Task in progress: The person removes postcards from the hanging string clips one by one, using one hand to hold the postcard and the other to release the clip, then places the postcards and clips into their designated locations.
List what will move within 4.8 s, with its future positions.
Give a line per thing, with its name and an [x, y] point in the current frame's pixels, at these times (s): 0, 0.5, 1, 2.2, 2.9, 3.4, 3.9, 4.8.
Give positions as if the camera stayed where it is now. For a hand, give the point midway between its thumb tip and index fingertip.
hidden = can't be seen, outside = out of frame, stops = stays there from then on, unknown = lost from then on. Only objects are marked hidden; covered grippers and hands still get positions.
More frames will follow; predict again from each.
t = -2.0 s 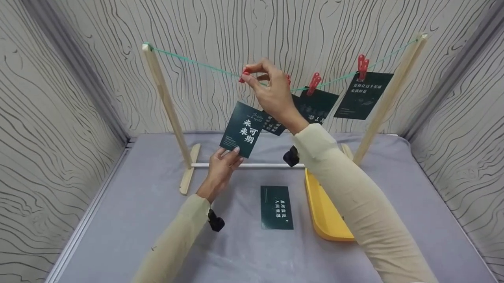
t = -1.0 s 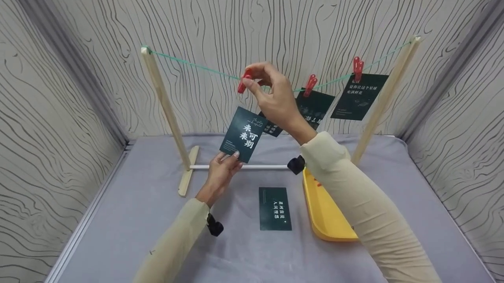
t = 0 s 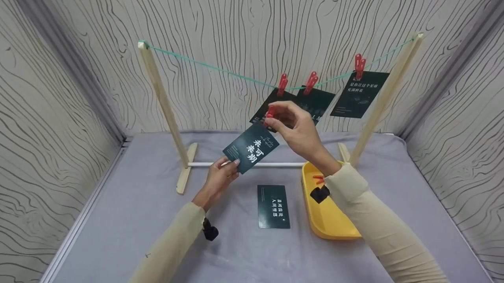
dark green postcard with large white characters: [251, 147] [259, 166] [265, 175] [269, 206] [272, 207] stops
red plastic clip: [269, 117] [286, 128] [298, 139] [317, 174] [319, 183] stops
left hand: [245, 166] [248, 169] [254, 174] [271, 189] [277, 189] [279, 196] stops
right hand: [274, 121] [291, 132] [302, 141] [315, 182] [321, 192] [323, 193] stops

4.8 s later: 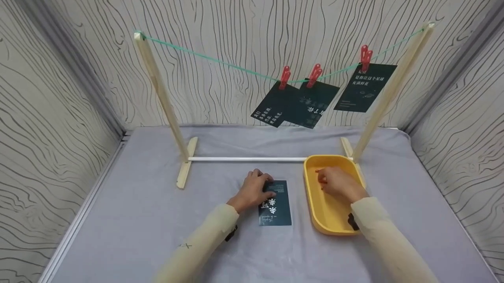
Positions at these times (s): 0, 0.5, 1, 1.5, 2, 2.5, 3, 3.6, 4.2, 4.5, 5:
left hand: [280, 194] [280, 194] [279, 191] [278, 187] [276, 184] [274, 176] [275, 171] [274, 165] [274, 159] [274, 156] [272, 148]
right hand: [326, 191] [327, 190] [324, 186] [321, 173] [317, 167] [314, 162] [312, 160] [308, 152] [306, 144] [307, 137] [303, 128]

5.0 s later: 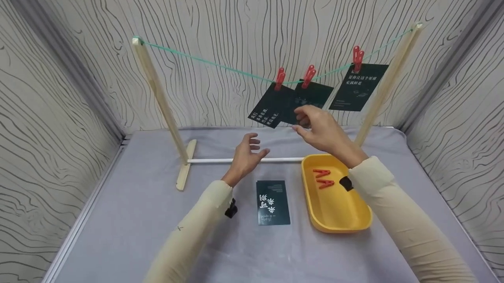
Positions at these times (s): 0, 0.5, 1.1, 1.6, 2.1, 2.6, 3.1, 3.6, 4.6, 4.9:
left hand: [269, 148] [267, 145] [266, 137] [267, 137] [268, 134] [271, 130] [269, 128] [268, 130] [269, 133] [269, 134]
right hand: [299, 128] [297, 117] [296, 102] [294, 97] [293, 92] [291, 90] [286, 86] [285, 81] stops

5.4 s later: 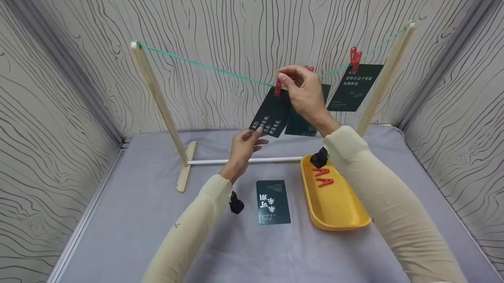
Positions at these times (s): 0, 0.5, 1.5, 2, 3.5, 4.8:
dark green postcard with four text lines: [272, 112] [271, 112] [269, 122] [267, 130] [271, 155] [269, 191]
red plastic clip: [278, 85] [279, 84] [286, 72] [289, 72] [300, 127] [313, 171]
left hand: [269, 136] [269, 137] [265, 147] [263, 151] [262, 167] [267, 177]
right hand: [285, 81] [287, 79] [295, 68] [299, 68] [304, 130] [309, 179]

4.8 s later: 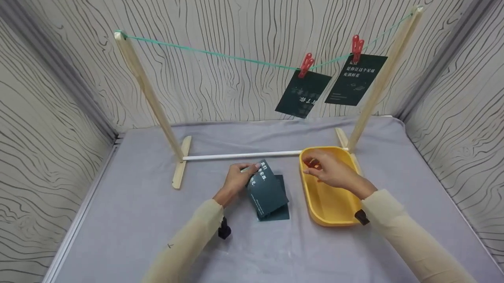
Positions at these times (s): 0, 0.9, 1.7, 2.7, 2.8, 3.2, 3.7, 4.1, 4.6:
dark green postcard with four text lines: [267, 189] [271, 198] stops
red plastic clip: [313, 166] hidden hidden hidden hidden hidden [327, 190] stops
left hand: [265, 173] [280, 183] [282, 186] [282, 185] [281, 186] [281, 185] [280, 185] [280, 185] [279, 180]
right hand: [308, 175] [317, 191] [327, 196] [324, 196] [323, 196] [324, 196] [323, 187] [319, 186] [318, 179]

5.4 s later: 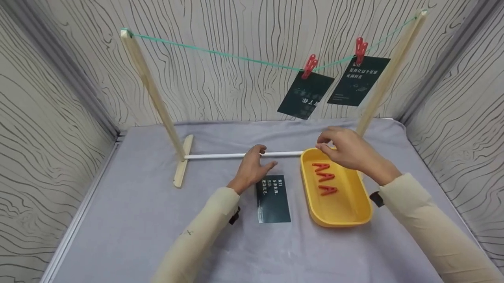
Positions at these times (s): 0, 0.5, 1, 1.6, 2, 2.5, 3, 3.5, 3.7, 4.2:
red plastic clip: [310, 67] [310, 67] [310, 67] [310, 67] [310, 67] [310, 67] [310, 67] [312, 63] [312, 60] [317, 58]
left hand: [277, 162] [281, 152] [281, 145] [285, 137] [285, 132] [291, 127] [294, 124] [293, 116] [292, 114] [293, 118]
right hand: [322, 155] [328, 137] [331, 120] [331, 104] [328, 90] [327, 74] [323, 67] [322, 60] [323, 58] [327, 54]

